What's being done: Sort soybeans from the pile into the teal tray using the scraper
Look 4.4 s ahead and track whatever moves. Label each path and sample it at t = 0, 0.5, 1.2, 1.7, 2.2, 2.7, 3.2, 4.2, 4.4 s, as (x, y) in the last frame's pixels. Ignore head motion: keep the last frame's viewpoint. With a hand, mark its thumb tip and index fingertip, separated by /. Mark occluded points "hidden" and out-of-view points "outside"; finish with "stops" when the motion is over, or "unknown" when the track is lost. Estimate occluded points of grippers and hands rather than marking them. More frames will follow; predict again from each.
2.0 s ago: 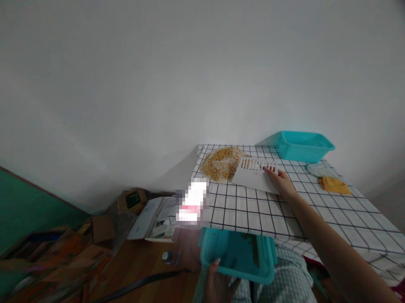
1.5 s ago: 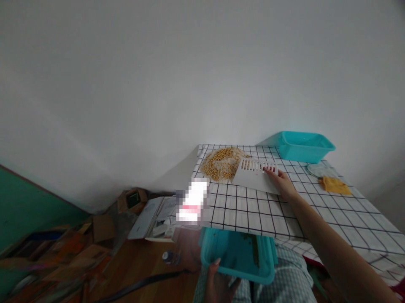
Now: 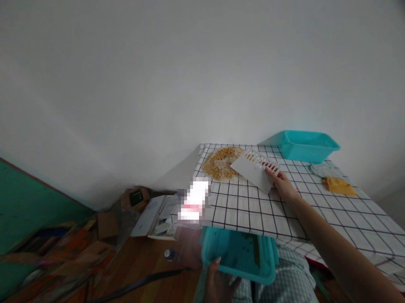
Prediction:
white slotted plastic scraper: (256, 171) (253, 171) (252, 171) (252, 172) (256, 172) (253, 174) (252, 176) stops
right hand: (267, 169)/(263, 167) (265, 168)/(260, 166) (263, 169)/(260, 167) (263, 170)/(259, 167) (266, 169)/(263, 167) (263, 171)/(260, 171) stops

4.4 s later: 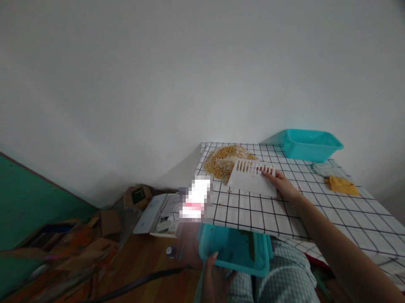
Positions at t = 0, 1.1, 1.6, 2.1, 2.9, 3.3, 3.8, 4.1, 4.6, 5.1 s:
white slotted plastic scraper: (253, 178) (249, 180) (247, 184) (240, 199) (249, 177) (250, 172) (253, 172) stops
right hand: (264, 173)/(260, 173) (260, 175)/(254, 172) (258, 180)/(253, 180) (250, 193)/(245, 194) (261, 174)/(256, 172) (262, 170)/(258, 166) (264, 169)/(259, 167) (263, 171)/(258, 169) (262, 172)/(258, 171) (264, 171)/(261, 171)

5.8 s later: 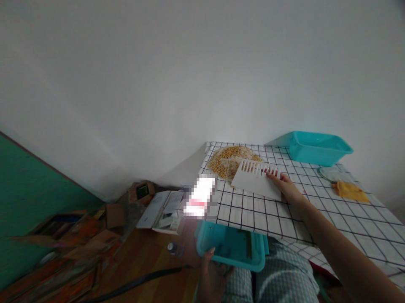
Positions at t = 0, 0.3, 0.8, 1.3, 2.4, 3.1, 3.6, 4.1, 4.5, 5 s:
white slotted plastic scraper: (257, 178) (259, 177) (261, 179) (260, 181) (260, 182) (253, 197) (263, 177) (258, 184) (260, 179) (259, 180)
right hand: (267, 175)/(264, 174) (271, 174)/(267, 174) (271, 174)/(268, 173) (270, 176)/(266, 176) (270, 176)/(266, 176) (264, 190)/(258, 190) (275, 172)/(271, 172) (268, 177)/(264, 177) (271, 175)/(266, 174) (270, 175)/(266, 174)

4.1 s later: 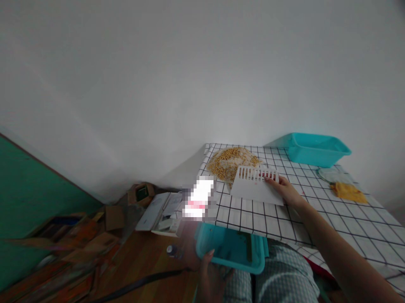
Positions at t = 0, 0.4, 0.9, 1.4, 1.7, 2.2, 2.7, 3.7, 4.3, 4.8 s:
white slotted plastic scraper: (257, 185) (259, 180) (258, 181) (255, 178) (255, 179) (254, 178) (253, 182) (253, 182) (251, 188) (248, 202)
right hand: (267, 179)/(262, 179) (270, 176)/(265, 175) (269, 177)/(265, 175) (267, 175)/(263, 173) (267, 175)/(262, 174) (266, 176)/(261, 173) (265, 178)/(260, 174) (265, 177)/(260, 175) (262, 182)/(257, 183) (258, 194)/(253, 195)

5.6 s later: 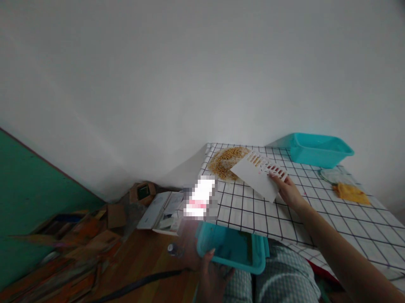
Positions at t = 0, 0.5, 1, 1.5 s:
white slotted plastic scraper: (260, 175) (254, 182) (253, 186) (266, 172)
right hand: (271, 175)/(267, 170) (265, 179)/(261, 176) (264, 181)/(259, 180) (277, 170)/(274, 167)

